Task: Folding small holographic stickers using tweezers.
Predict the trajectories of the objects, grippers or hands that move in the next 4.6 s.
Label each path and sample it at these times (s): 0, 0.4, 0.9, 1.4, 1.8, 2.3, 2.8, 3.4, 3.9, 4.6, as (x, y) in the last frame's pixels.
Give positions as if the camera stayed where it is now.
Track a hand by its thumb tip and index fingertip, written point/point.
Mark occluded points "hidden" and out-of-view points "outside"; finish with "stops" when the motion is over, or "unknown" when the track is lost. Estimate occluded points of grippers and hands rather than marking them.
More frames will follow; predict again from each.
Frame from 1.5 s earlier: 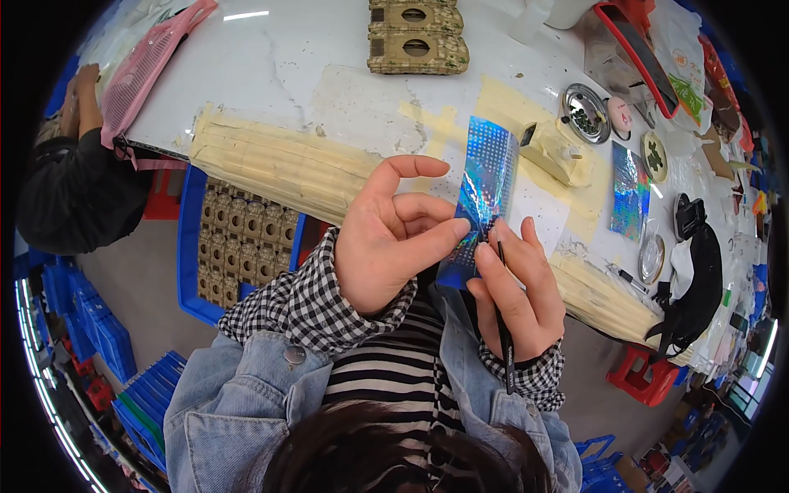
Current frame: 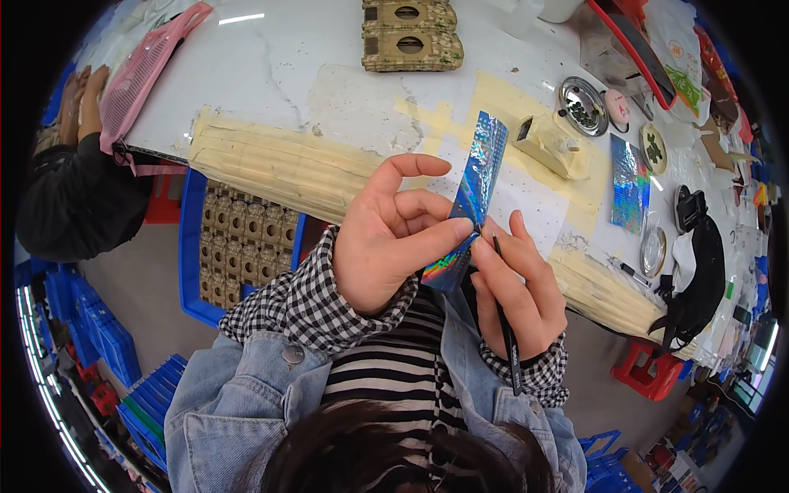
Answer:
black tweezers: (502, 316) (498, 313) (493, 313) (494, 314) (496, 314) (495, 315) (495, 315) (493, 314) (495, 316) (522, 319)
right hand: (472, 273)/(473, 242) (464, 276)/(469, 240) (455, 284)/(459, 244) (455, 281)/(462, 241) (456, 281)/(462, 240) (456, 285)/(461, 243) (455, 284)/(462, 241) (451, 287)/(458, 245) (453, 290)/(459, 251) (482, 293)/(514, 268)

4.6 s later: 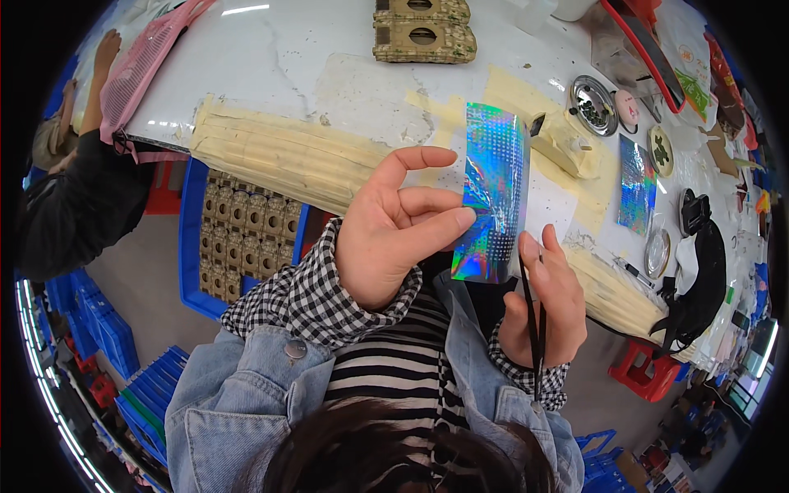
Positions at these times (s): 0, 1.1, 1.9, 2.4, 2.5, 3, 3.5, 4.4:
black tweezers: (533, 318) (510, 316) (510, 316) (513, 316) (513, 316) (516, 315) (516, 315) (494, 313)
left hand: (462, 219)/(448, 163) (466, 229)/(445, 179) (463, 229)/(444, 176) (465, 229)/(443, 175) (464, 228)/(442, 174) (463, 226)/(442, 173) (463, 229)/(442, 175) (463, 219)/(444, 180)
right hand: (492, 290)/(527, 266) (468, 287)/(499, 263) (470, 284)/(501, 257) (475, 273)/(502, 251) (475, 273)/(500, 251) (474, 274)/(501, 251) (474, 273)/(503, 249) (461, 281)/(471, 254)

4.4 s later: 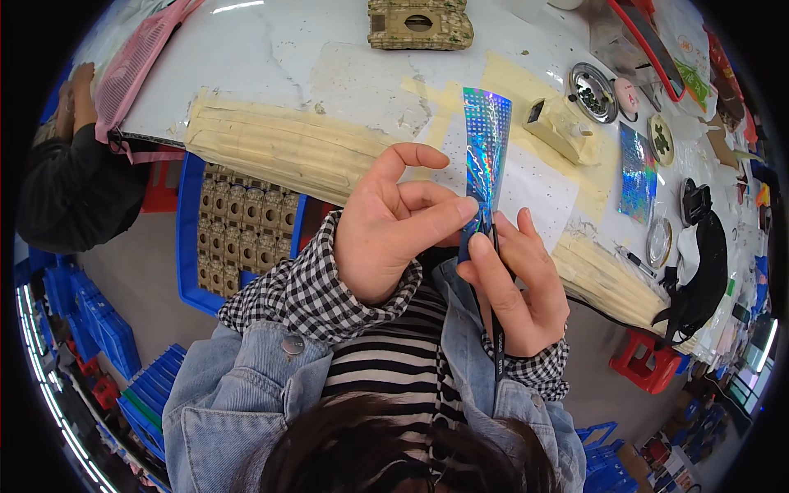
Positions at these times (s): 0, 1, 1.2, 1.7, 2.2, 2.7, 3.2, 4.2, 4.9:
holographic sticker sheet: (483, 180) (480, 180) (448, 138) (375, 106) (382, 116) (453, 152) (461, 155) (455, 158) (451, 160)
black tweezers: (496, 302) (499, 302) (513, 292) (496, 265) (487, 266) (519, 299) (499, 283) stops
left hand: (463, 206)/(442, 166) (455, 202)/(438, 163) (398, 153)/(379, 119) (321, 123)/(312, 99) (328, 129)/(318, 102) (411, 172)/(393, 124) (434, 195)/(414, 131) (437, 199)/(412, 128) (439, 202)/(413, 133)
right hand: (461, 270)/(471, 242) (460, 270)/(470, 244) (474, 259)/(487, 231) (479, 226)/(477, 199) (481, 241)/(478, 216) (485, 266)/(496, 243) (460, 244)/(468, 216) (458, 239)/(460, 211) (461, 239)/(463, 212)

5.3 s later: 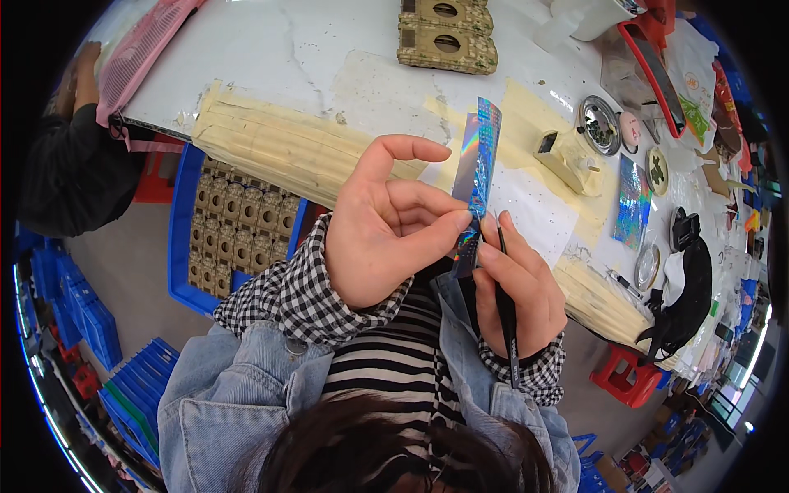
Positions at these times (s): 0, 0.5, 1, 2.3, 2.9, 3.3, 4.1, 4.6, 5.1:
holographic sticker sheet: (476, 187) (464, 186) (461, 182) (472, 187) (470, 186) hidden hidden (469, 188) (409, 135)
black tweezers: (504, 304) (504, 303) hidden (490, 303) hidden hidden (488, 303) (493, 303) (506, 282)

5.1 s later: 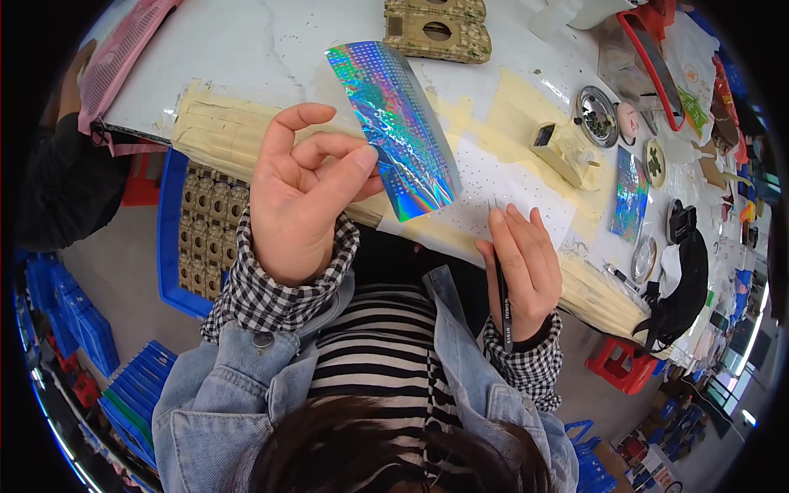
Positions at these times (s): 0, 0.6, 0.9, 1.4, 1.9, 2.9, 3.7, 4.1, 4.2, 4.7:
holographic sticker sheet: (397, 131) (392, 131) (387, 134) (441, 165) (465, 187) (457, 187) (453, 185) (472, 180) (466, 185) (466, 193)
black tweezers: (502, 281) (490, 274) (488, 275) (534, 313) (502, 311) stops
left hand: (360, 158)/(330, 110) (353, 161)/(327, 113) (349, 165)/(323, 117) (398, 190)/(373, 135) (437, 220)/(411, 157) (433, 218)/(407, 153) (434, 217)/(406, 161) (436, 223)/(415, 155) (437, 223)/(416, 150) (439, 222)/(419, 148)
right hand: (483, 239)/(496, 211) (487, 234)/(490, 209) (492, 235)/(492, 214) (497, 270)/(524, 248) (459, 274)/(484, 245) (458, 264)/(481, 239) (457, 259)/(481, 235) (456, 272)/(489, 241) (456, 270)/(488, 241) (457, 262)/(486, 236)

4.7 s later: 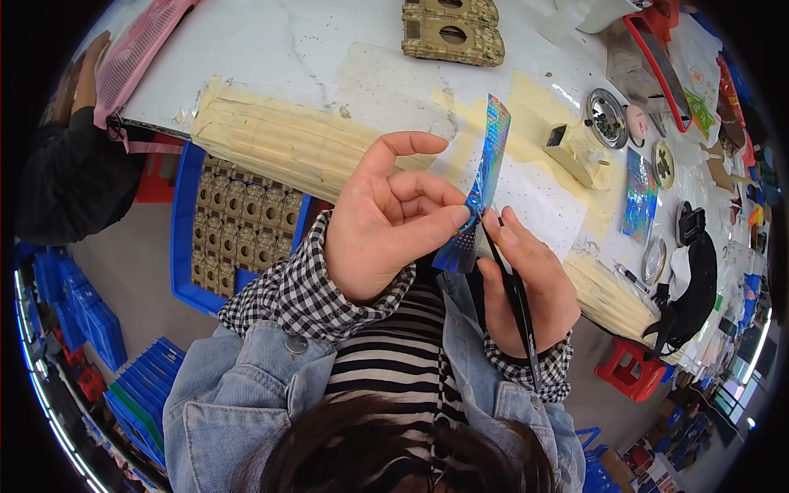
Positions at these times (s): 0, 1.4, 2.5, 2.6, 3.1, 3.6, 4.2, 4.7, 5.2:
black tweezers: (514, 301) (507, 300) (505, 303) stops
right hand: (473, 257)/(502, 229) (469, 256)/(492, 229) (467, 260)/(485, 231) stops

